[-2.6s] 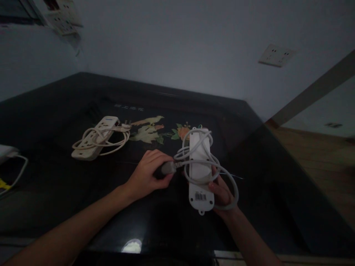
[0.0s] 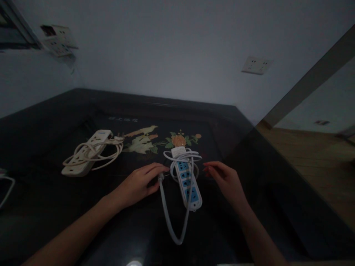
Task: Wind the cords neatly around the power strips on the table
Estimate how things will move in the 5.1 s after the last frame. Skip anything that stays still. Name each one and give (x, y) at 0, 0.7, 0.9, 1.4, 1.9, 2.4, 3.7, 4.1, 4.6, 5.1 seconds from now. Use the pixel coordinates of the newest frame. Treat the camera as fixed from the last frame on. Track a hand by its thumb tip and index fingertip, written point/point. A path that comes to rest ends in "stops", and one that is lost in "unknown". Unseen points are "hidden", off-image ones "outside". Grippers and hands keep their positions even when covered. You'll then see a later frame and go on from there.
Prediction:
white power strip with blue sockets and cord: (186, 177) (188, 179) (189, 180) (190, 180) (193, 189) (189, 179) (187, 179) (188, 180) (186, 180) (189, 177)
left hand: (159, 181)/(169, 172) (130, 149)/(130, 143) (111, 143)/(112, 138) (126, 152)/(131, 144) (211, 183)/(218, 171) (185, 156)/(185, 151) (181, 153)/(183, 149) (182, 153)/(184, 151) (181, 151)/(183, 150) (180, 150)/(182, 148)
right hand: (208, 166)/(204, 165) (199, 174)/(193, 173) (198, 177)/(192, 175) (203, 172)/(198, 172) (209, 181)/(208, 184) (208, 169)/(206, 177) (229, 142)/(238, 131) (198, 159)/(196, 146) (182, 170)/(174, 164) (192, 160)/(186, 156)

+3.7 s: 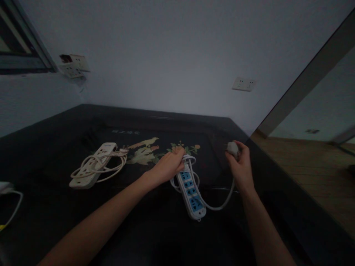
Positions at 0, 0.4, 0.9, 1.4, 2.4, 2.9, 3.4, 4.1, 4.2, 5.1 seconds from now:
left hand: (183, 163)/(185, 159) (184, 162)/(186, 161) (183, 160)/(185, 160) (182, 159)/(184, 158) (179, 163)/(188, 160) (178, 165)/(186, 162) (178, 165)/(185, 160) (175, 164)/(181, 158) (174, 162)/(181, 156) (178, 162)/(179, 164)
right hand: (226, 151)/(233, 141) (199, 167)/(196, 156) (185, 178)/(178, 173) (193, 169)/(188, 165) (190, 167)/(187, 168) (188, 169)/(185, 171) (194, 164)/(194, 161) (201, 185)/(198, 181) (201, 183)/(196, 178) (185, 168)/(185, 165)

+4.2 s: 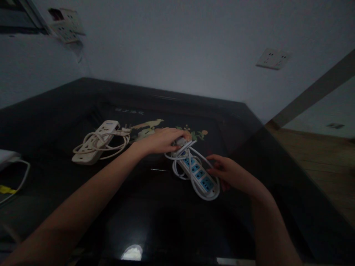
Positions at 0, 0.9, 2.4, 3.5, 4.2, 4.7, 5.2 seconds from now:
left hand: (179, 146)/(187, 140) (184, 146)/(184, 148) (165, 120)/(163, 123) (142, 103)/(143, 104) (145, 111)/(149, 112) (156, 114)/(157, 117) (165, 126)/(170, 124)
right hand: (207, 171)/(202, 165) (191, 153)/(192, 150) (204, 152)/(197, 152) (209, 151)/(203, 149) (210, 148)/(206, 149) (207, 147)/(204, 145) (215, 145)/(211, 142)

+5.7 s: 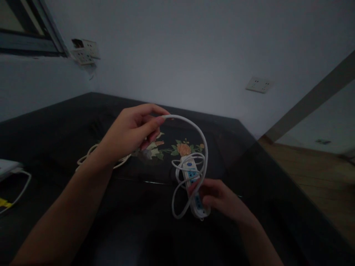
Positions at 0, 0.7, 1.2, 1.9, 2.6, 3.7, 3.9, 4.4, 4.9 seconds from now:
left hand: (166, 120)/(171, 118) (176, 135)/(188, 125) (190, 139)/(195, 132) (189, 142)/(190, 140) (173, 169)/(173, 168) (175, 174)/(178, 171) (174, 174)/(179, 164) (175, 176)/(179, 168) (177, 179)/(181, 166)
right hand: (197, 200)/(188, 192) (241, 137)/(241, 136) (201, 157)/(196, 154) (209, 157)/(211, 151) (202, 159)/(204, 155) (192, 161)/(192, 158) (187, 161)/(186, 160) (181, 165)/(179, 162) (179, 166)/(175, 172)

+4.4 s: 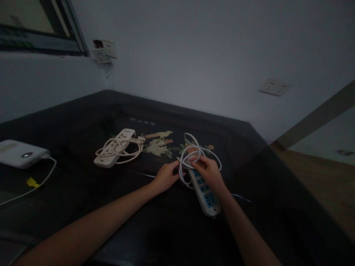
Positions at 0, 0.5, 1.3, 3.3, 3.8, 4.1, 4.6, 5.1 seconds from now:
white power strip with blue sockets and cord: (202, 187) (203, 188) (204, 189) (220, 175) (220, 173) (220, 171) stops
right hand: (192, 163)/(190, 161) (189, 165)/(185, 170) (192, 163)/(187, 164) (216, 177)/(225, 162) (218, 178)/(221, 165) (217, 179)/(221, 164) (216, 179)/(222, 170) (218, 178)/(221, 169)

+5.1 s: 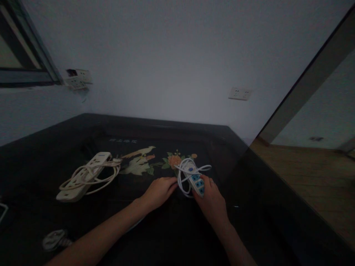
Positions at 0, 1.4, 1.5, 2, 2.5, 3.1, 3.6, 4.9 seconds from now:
white power strip with blue sockets and cord: (196, 180) (206, 180) (206, 180) (208, 185) (209, 185) (209, 184) (209, 184) (206, 184)
right hand: (197, 188)/(200, 178) (204, 186)/(210, 181) (204, 186)/(210, 181) (211, 179)/(211, 179) (183, 191)/(176, 183) (186, 178)/(181, 176) (222, 163)/(226, 163) (205, 190)/(209, 176)

